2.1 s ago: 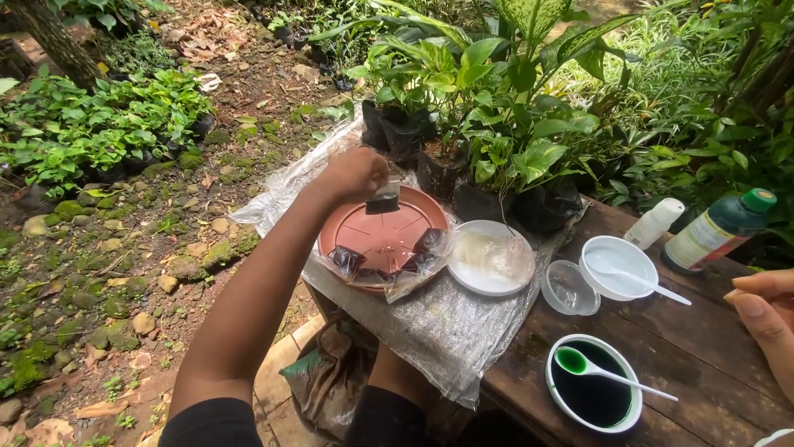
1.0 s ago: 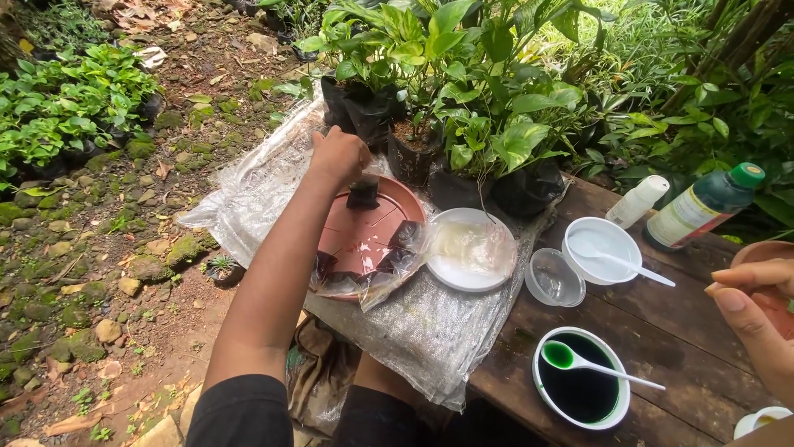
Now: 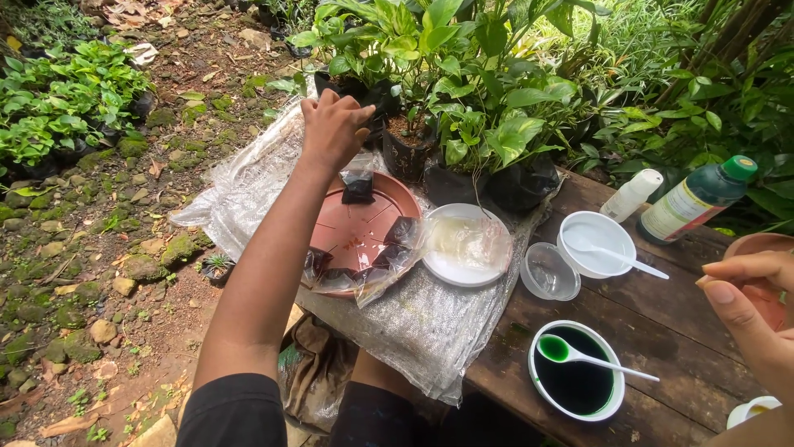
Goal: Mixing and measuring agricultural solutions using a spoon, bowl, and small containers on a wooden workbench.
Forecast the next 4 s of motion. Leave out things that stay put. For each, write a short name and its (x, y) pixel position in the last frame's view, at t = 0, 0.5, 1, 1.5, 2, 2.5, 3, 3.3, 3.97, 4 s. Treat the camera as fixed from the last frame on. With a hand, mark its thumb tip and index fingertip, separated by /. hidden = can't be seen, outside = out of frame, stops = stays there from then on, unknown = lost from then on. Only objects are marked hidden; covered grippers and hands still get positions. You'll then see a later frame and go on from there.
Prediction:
left hand: (370, 132)/(374, 107) (405, 121)/(412, 105) (485, 241)/(496, 210) (504, 278)/(512, 235) (510, 275)/(513, 230) (500, 271)/(500, 228) (494, 268)/(498, 230) (492, 263)/(480, 249) (475, 240)/(490, 231) (474, 239)/(493, 227)
right hand: (709, 281)/(711, 268) (714, 280)/(713, 272) (722, 284)/(723, 276) (753, 308)/(750, 296) (775, 316)/(769, 298) (767, 312)/(762, 299) stops

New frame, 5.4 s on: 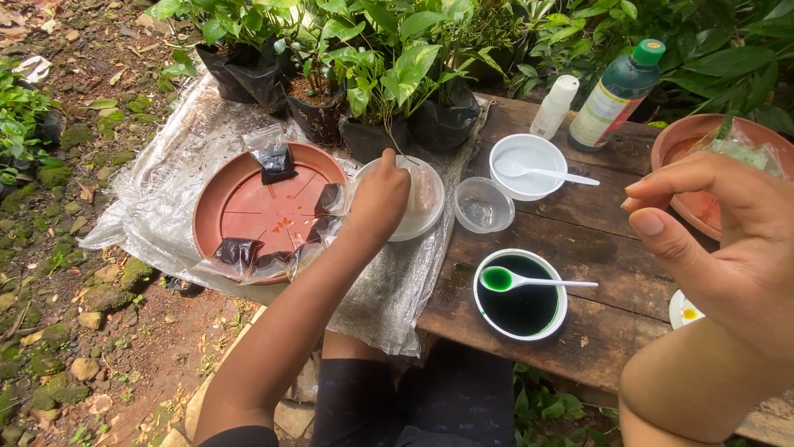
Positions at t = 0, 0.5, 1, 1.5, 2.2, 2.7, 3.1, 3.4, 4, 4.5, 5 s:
small clear zip bag: (399, 186) (388, 172) (392, 158) (398, 181) (372, 129) (421, 150) (522, 226) (536, 220) (595, 191) (605, 196) (597, 205)
left hand: (396, 180)/(395, 194) (373, 176)/(379, 183) (383, 150)/(398, 129) (381, 189)/(382, 187) (352, 146)/(377, 101) (418, 164)/(406, 171) (518, 239)/(505, 235) (535, 232)/(541, 203) (600, 233)/(603, 159) (624, 227)/(618, 157) (617, 249)/(606, 163)
right hand: (633, 212)/(635, 190) (636, 213)/(636, 193) (592, 213)/(599, 199) (600, 213)/(604, 203) (600, 211)/(604, 192) (565, 212)/(570, 202) (544, 211)/(528, 208) (552, 226)/(541, 222) (599, 199)/(600, 216) (630, 196)/(624, 214) (625, 184)/(628, 219)

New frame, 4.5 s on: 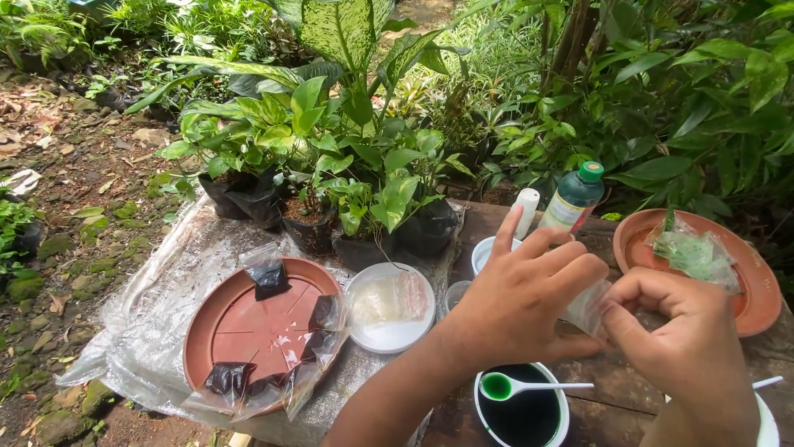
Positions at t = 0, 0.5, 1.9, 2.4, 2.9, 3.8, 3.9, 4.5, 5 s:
small clear zip bag: (587, 309) (582, 317) (603, 336) (602, 329) (601, 337) (599, 343) (599, 342) (596, 350) (600, 354)
left hand: (611, 343)/(591, 280) (609, 367)/(582, 285) (623, 399)/(615, 307) (612, 393)/(623, 284) (614, 388)/(632, 298) (611, 398)/(632, 307) (611, 399)/(634, 303) (604, 376)/(631, 321) (600, 383)/(633, 324)
right hand: (608, 305)/(607, 323) (602, 293)/(611, 324) (625, 314)/(635, 347) (630, 302)/(646, 343) (605, 342)/(619, 360) (621, 313)/(620, 328) (621, 313)/(621, 322) (607, 351)/(619, 363) (604, 364)/(607, 350)

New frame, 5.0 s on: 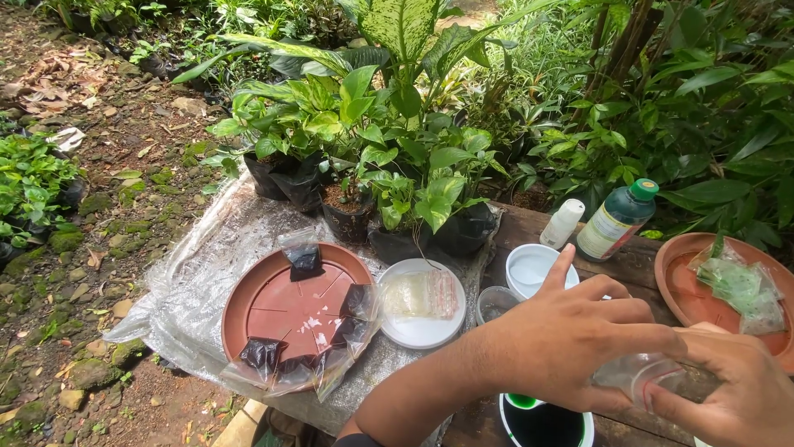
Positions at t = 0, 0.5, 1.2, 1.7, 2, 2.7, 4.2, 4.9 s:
small clear zip bag: (635, 375) (633, 374) (636, 385) (642, 374) (649, 375) (659, 366) (561, 377) (468, 407)
left hand: (638, 406)/(681, 352) (634, 402)/(672, 352) (635, 417)/(673, 357) (639, 414)/(673, 335) (656, 424)/(675, 336) (663, 407)/(687, 313) (588, 434)/(577, 344) (498, 445)/(475, 375)
right hand: (635, 384)/(639, 371) (634, 384)/(634, 375) (640, 391)/(638, 381) (660, 344)/(650, 351) (668, 344)/(674, 333) (673, 332)/(687, 310) (637, 351)/(637, 316) (564, 384)/(573, 378)

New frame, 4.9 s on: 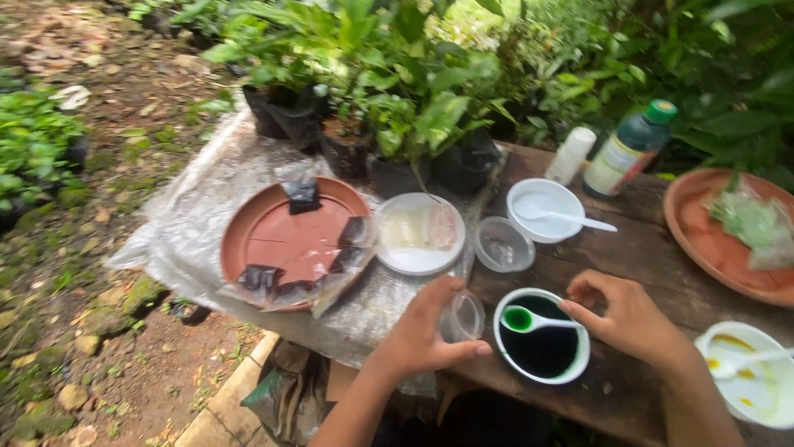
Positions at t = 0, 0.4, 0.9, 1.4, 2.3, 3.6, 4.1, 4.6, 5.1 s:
small clear zip bag: (460, 318) (463, 315) (478, 303) (479, 305) stops
green-stained white plastic spoon: (546, 322) (567, 299) (572, 285) (567, 274) (561, 265) (483, 271) (513, 265) (569, 267) (566, 266)
left hand: (488, 350)/(469, 291) (491, 344)/(468, 295) (504, 334)/(485, 284) (503, 333)/(487, 294) (506, 334)/(489, 298) stops
right hand: (560, 307)/(569, 303) (560, 322)/(583, 319) (573, 310)/(579, 315) (572, 308)/(582, 314) (578, 306)/(587, 313) (506, 301)/(518, 294) (547, 295)/(564, 295) (574, 294)/(579, 298) (566, 294)/(569, 295)

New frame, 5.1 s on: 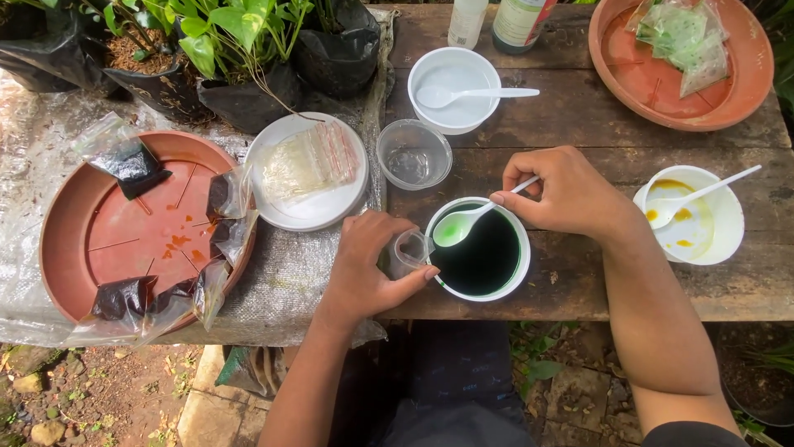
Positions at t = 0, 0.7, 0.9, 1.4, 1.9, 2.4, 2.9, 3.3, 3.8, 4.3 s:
green-stained white plastic spoon: (481, 210) (484, 221) (486, 226) (493, 236) (504, 243) (510, 246) (514, 248) (512, 245) (497, 224) (475, 227)
right hand: (499, 196)/(502, 196) (499, 207)/(506, 207) (501, 211)/(507, 211) (504, 221)/(511, 222) (511, 228)/(525, 231) (513, 234)/(539, 232) (517, 237)/(544, 234) (517, 232)/(544, 232) (510, 207)/(530, 209) (489, 210)/(508, 211)

